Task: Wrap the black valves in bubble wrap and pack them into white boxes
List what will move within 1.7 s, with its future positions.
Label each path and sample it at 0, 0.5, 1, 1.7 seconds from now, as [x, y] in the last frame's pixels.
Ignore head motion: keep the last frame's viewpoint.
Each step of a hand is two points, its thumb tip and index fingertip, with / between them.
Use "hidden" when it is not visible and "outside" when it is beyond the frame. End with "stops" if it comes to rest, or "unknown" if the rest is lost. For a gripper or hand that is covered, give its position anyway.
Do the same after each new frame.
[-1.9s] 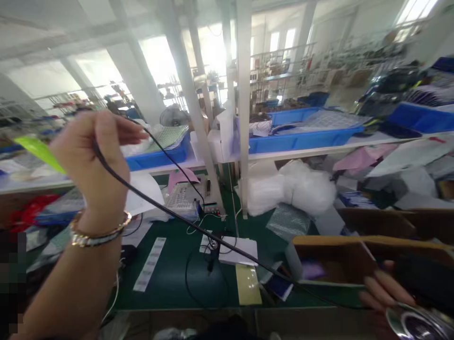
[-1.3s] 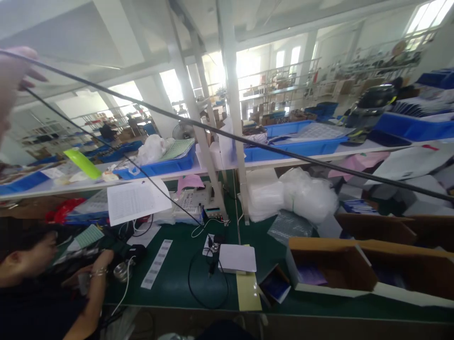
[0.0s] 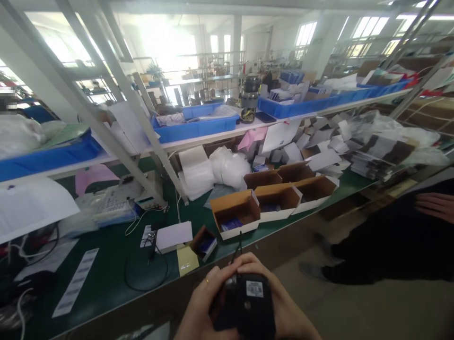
black valve with metal fitting and cable: [247, 304] [240, 302] [237, 303] [234, 294]
left hand: [245, 325]/[235, 265] [236, 326]/[229, 274] [233, 328]/[226, 276] [231, 324]/[221, 274]
right hand: outside/[238, 278] [240, 335]/[231, 272] [239, 335]/[228, 274] [239, 334]/[222, 272]

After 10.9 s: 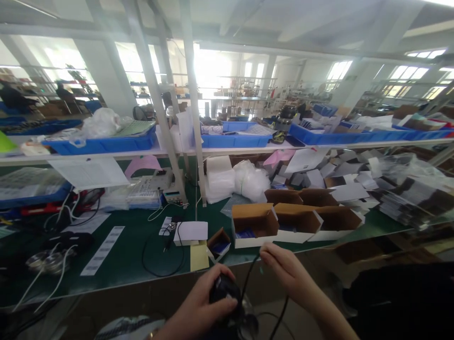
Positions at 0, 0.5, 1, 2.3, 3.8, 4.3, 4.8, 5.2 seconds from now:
black valve with metal fitting and cable: [231, 304] [215, 279] [217, 268] [228, 284] hidden hidden [181, 278] [165, 267]
clear bubble wrap bag: hidden hidden hidden hidden [220, 175] [181, 205] [133, 239] [151, 262]
left hand: [229, 290]/[227, 275] [212, 266]/[214, 264] [215, 258]/[216, 256] [229, 274]/[225, 267] [222, 170]/[220, 172] [161, 210]/[160, 212] [119, 258]/[122, 260] [159, 271]/[158, 274]
right hand: [249, 280]/[255, 294] [231, 301]/[231, 316] [229, 308]/[235, 314] [240, 264]/[245, 273] unknown

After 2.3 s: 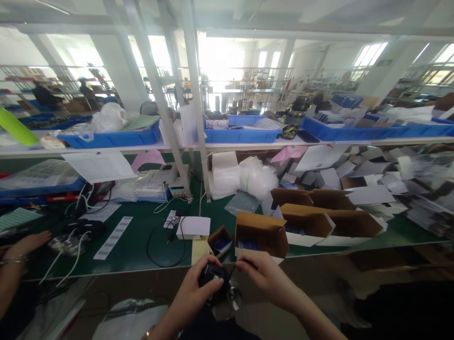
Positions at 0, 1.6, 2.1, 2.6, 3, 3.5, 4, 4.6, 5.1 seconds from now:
black valve with metal fitting and cable: [220, 286] hidden hidden [180, 271] [167, 258] [163, 257] [158, 257] [154, 249] [154, 245]
clear bubble wrap bag: hidden [225, 171] [182, 200] [136, 230] [156, 252] [153, 249] [154, 257] [156, 258] [162, 248]
left hand: [222, 276]/[219, 268] [227, 165]/[225, 168] [162, 204]/[162, 206] [123, 247]/[126, 249] [162, 260]/[161, 264] [154, 259]/[155, 266] [142, 272]/[147, 261] [144, 265]/[150, 264] [150, 259]/[156, 259]

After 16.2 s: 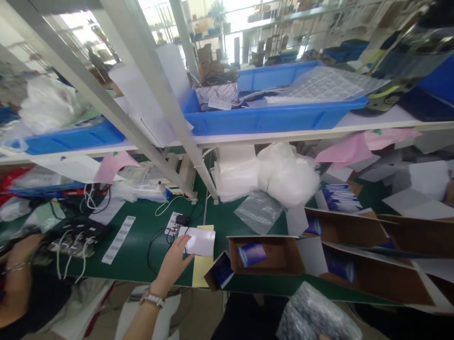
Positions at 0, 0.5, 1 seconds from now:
black valve with metal fitting and cable: hidden [275, 313] [257, 266]
clear bubble wrap bag: hidden [275, 311] [254, 266]
small white box: [197, 242] [199, 237] [188, 239]
left hand: [192, 252]/[191, 238] [204, 249]/[207, 224] [188, 260]/[179, 222]

